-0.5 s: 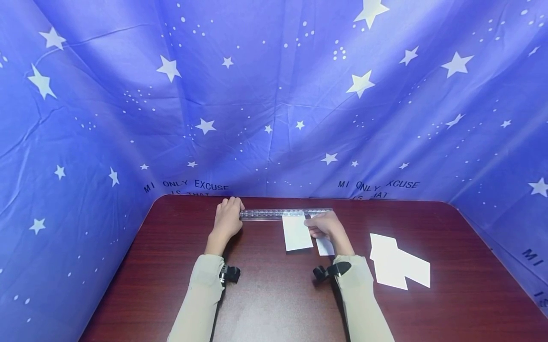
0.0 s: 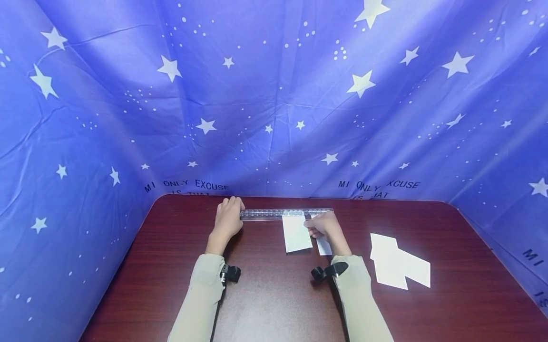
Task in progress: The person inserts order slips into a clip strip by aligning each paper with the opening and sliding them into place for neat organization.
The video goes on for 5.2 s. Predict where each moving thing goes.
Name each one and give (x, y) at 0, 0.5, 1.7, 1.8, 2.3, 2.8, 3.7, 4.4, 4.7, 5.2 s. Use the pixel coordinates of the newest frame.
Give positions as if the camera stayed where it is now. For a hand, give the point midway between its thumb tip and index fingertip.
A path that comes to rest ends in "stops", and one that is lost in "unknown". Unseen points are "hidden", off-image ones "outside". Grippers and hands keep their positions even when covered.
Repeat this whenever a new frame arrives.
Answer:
right hand: (313, 226) (314, 227) (317, 227) (318, 227) (319, 228) (319, 228) (321, 228) (325, 220) (334, 210) (371, 212)

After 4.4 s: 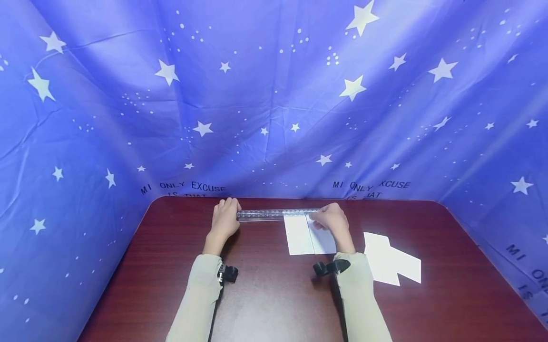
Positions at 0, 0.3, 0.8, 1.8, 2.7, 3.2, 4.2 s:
white paper order slip: (394, 261) (394, 261) (394, 261) (389, 257) (389, 253) (388, 250) (386, 241)
right hand: (320, 220) (329, 210) (364, 211) (382, 249) (390, 252) (389, 249) (393, 229)

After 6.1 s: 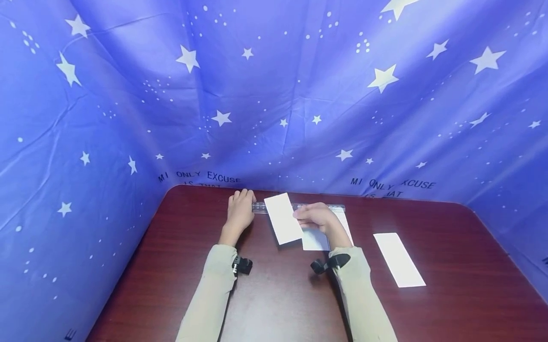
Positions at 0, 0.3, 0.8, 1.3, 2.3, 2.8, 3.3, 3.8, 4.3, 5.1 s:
white paper order slip: (283, 219) (277, 229) (266, 233) (258, 232) (253, 230) stops
right hand: (301, 217) (294, 224) (281, 229) (273, 227) (268, 223) stops

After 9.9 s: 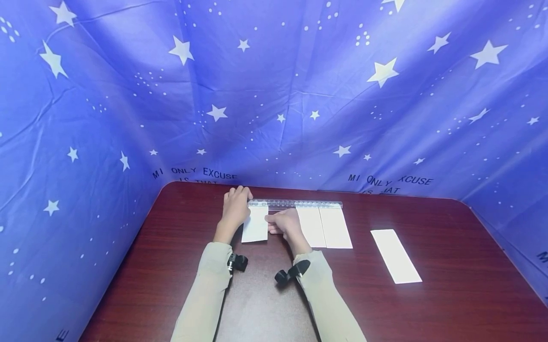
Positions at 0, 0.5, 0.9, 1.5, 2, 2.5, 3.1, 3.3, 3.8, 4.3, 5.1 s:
white paper order slip: (255, 223) (258, 222) (259, 223) (259, 223) (260, 222) (262, 223) (263, 222) stops
right hand: (273, 220) (275, 220) (276, 219) (277, 219) (280, 218) (279, 218) (282, 219) stops

